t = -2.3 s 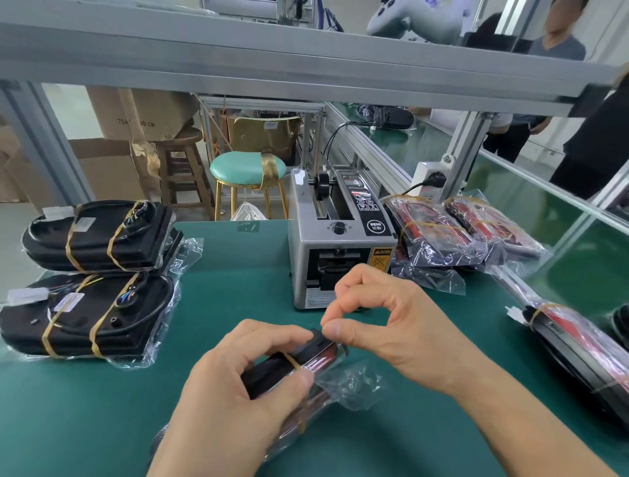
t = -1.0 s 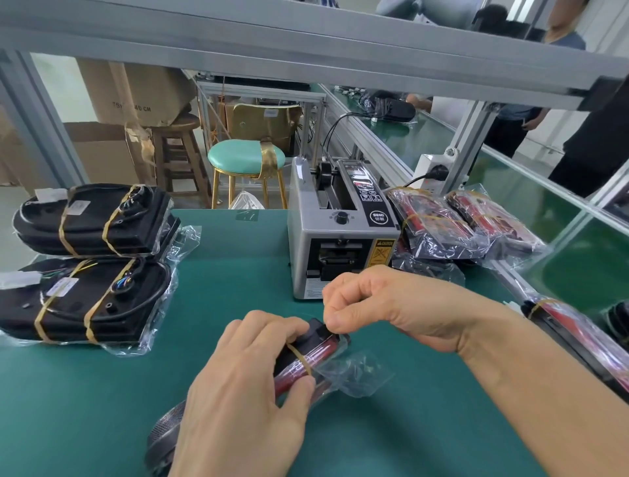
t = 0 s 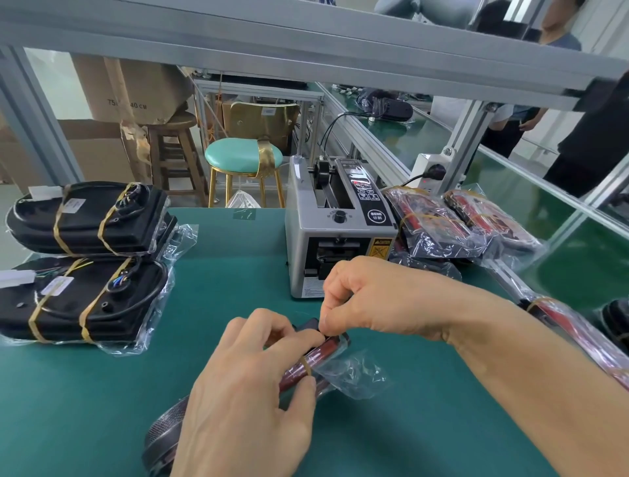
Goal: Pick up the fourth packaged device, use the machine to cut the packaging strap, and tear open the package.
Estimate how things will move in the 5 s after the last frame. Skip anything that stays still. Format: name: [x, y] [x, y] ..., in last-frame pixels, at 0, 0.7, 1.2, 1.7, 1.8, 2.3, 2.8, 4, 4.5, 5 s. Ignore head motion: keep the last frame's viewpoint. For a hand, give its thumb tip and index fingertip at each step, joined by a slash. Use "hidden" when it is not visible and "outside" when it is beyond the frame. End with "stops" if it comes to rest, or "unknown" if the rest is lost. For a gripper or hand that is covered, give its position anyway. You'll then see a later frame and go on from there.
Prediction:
bagged black and red tail light with rubber bands: [258, 388] [261, 390] [265, 396] [272, 411] [271, 409] [275, 397] [266, 395] [250, 359] [246, 355] [257, 361]
left hand: [313, 394]/[338, 347] [309, 395]/[319, 356] [312, 404]/[328, 365] [322, 410]/[341, 369] [317, 415]/[339, 368] [343, 412]/[349, 351] [316, 394]/[321, 333] [267, 374]/[237, 307] [274, 375]/[264, 312] [298, 394]/[270, 346]
right hand: [316, 334]/[334, 341] [335, 308]/[330, 295] [341, 336]/[328, 334] [362, 394]/[340, 355] [360, 388]/[340, 355] [337, 344]/[338, 344] [343, 349]/[327, 341] [363, 344]/[340, 358] [344, 253]/[346, 256] [343, 259]/[359, 265]

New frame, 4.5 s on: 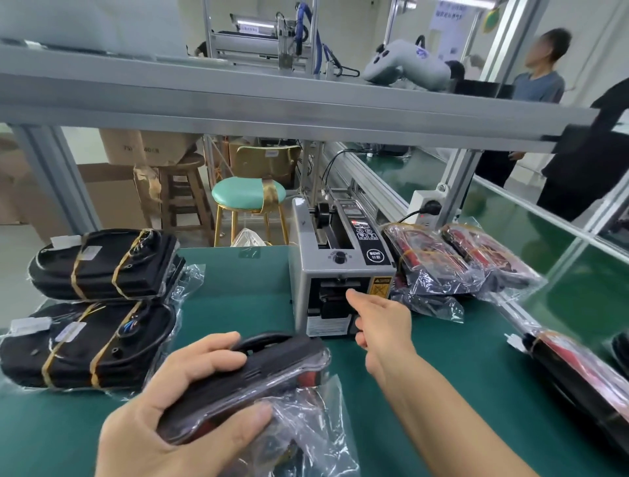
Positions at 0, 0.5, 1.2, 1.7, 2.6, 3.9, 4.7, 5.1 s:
bagged black and red tail light with rubber bands: [251, 403] [262, 411] [273, 407] [285, 405] [286, 408] [293, 406] [294, 402] [282, 400]
left hand: [278, 424]/[268, 359] [302, 444]/[274, 395] [312, 437]/[287, 367] [327, 401]/[299, 372] [329, 391]/[288, 374] [326, 391]/[318, 381] [329, 399]/[311, 359] [272, 421]/[253, 372]
right hand: [345, 292]/[347, 295] [345, 298]/[361, 303] [341, 295]/[352, 300] [315, 352]/[308, 345] [303, 373]/[302, 383] [310, 380]/[310, 386] [298, 364]/[297, 336] [309, 429]/[301, 349]

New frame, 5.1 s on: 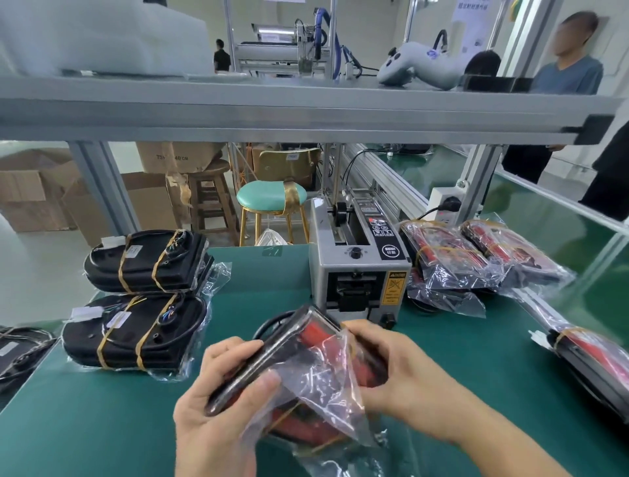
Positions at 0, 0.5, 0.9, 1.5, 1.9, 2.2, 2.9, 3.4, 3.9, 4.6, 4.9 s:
bagged black and red tail light with rubber bands: [300, 379] [324, 370] [307, 366] [302, 367] [298, 366] [303, 370] [292, 396] [298, 392] stops
left hand: [291, 395]/[274, 351] [324, 401]/[308, 328] [306, 423]/[278, 355] [305, 426]/[277, 361] [303, 426]/[274, 364] [300, 415]/[276, 358] [322, 418]/[274, 413] [323, 412]/[278, 410] [322, 409]/[277, 410] [316, 405]/[302, 397] [310, 405]/[301, 408]
right hand: [325, 406]/[318, 335] [334, 394]/[320, 332] [368, 311]/[363, 304] [360, 288]/[365, 287] [356, 287]/[369, 296] [367, 283]/[366, 288] [290, 379]/[287, 391] [294, 389]/[289, 396] [292, 393]/[289, 398] [295, 404]/[292, 403] [286, 406]/[284, 406]

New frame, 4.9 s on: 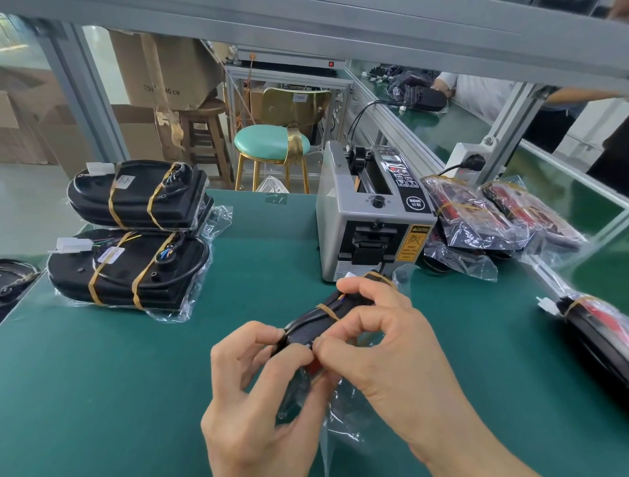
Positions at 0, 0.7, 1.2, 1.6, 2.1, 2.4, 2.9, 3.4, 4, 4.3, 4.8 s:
bagged black and red tail light with rubber bands: [324, 339] [328, 338] [333, 337] [365, 338] [356, 340] [351, 334] [330, 334] [325, 336] [330, 339] stops
left hand: [334, 353]/[322, 356] [339, 365]/[310, 360] [308, 367]/[297, 329] [393, 358]/[372, 308] [374, 352]/[376, 352] [370, 344]/[369, 353] [346, 349]/[355, 353] [349, 353]/[359, 353] [349, 347]/[354, 347] [351, 345]/[350, 348] [353, 346]/[356, 348]
right hand: [308, 353]/[306, 352] [319, 325]/[329, 314] [375, 358]/[371, 280] [384, 365]/[390, 297] [408, 329]/[399, 327] [411, 339]/[405, 333] [379, 238]/[383, 241] [376, 242]/[396, 248] [359, 307]/[358, 311] [359, 311]/[357, 320] [358, 312]/[356, 318]

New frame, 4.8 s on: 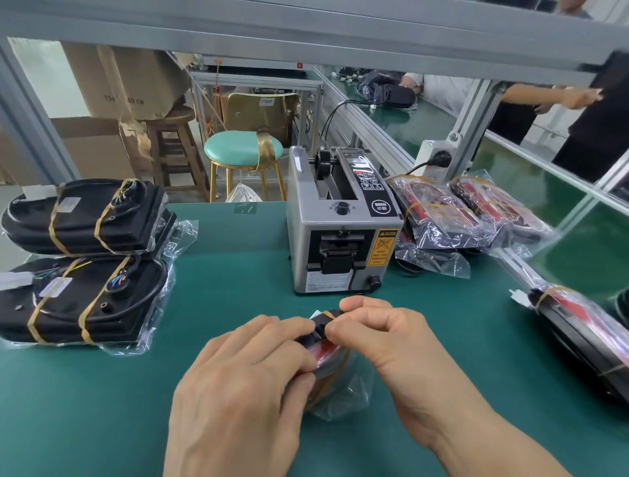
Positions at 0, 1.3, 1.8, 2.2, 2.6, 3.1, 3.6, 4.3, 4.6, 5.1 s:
bagged black and red tail light with rubber bands: [295, 364] [293, 362] [294, 362] [299, 365] [299, 366] [302, 365] [300, 365] [328, 362] [311, 364] [287, 373]
left hand: [314, 373]/[320, 373] [314, 369]/[319, 375] [314, 367]/[317, 378] [311, 368]/[314, 375] [313, 371]/[312, 373] [317, 378]/[310, 373] [322, 391]/[336, 332] [340, 357]/[287, 305] [234, 329]/[250, 297] [291, 285]/[276, 254]
right hand: [321, 332]/[319, 340] [319, 332]/[320, 343] [345, 318]/[354, 310] [307, 326]/[326, 316] [326, 304]/[332, 310] [344, 330]/[334, 316] [317, 331]/[326, 322] [378, 356]/[323, 303] [352, 273]/[302, 309] [287, 344]/[271, 301]

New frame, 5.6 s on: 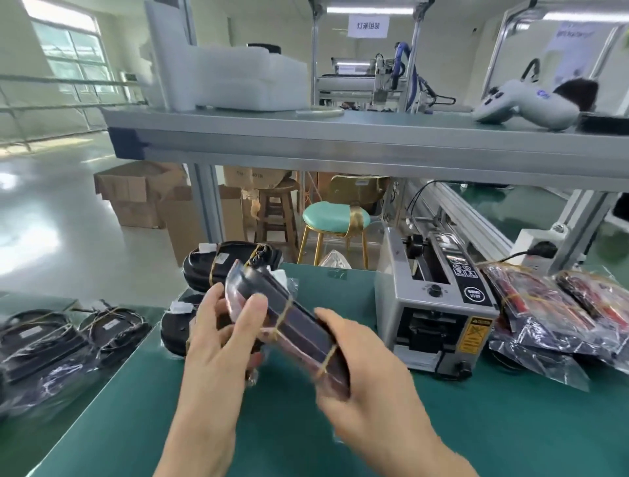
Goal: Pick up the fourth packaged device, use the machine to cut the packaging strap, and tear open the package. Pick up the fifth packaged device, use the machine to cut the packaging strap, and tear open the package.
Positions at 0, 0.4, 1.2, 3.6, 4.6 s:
bagged black and red tail light with rubber bands: [290, 329] [197, 300] [216, 310] stops
bagged black and red tail light with rubber bands: [543, 307] [543, 307] [543, 307] [399, 417] [392, 445]
left hand: [266, 293]/[236, 269] [164, 293]/[143, 281] [231, 305]/[208, 284] [460, 427]/[418, 347] outside/[421, 402]
right hand: [318, 389]/[301, 316] [225, 330]/[203, 304] [305, 403]/[305, 352] [525, 393]/[498, 363] outside/[430, 384]

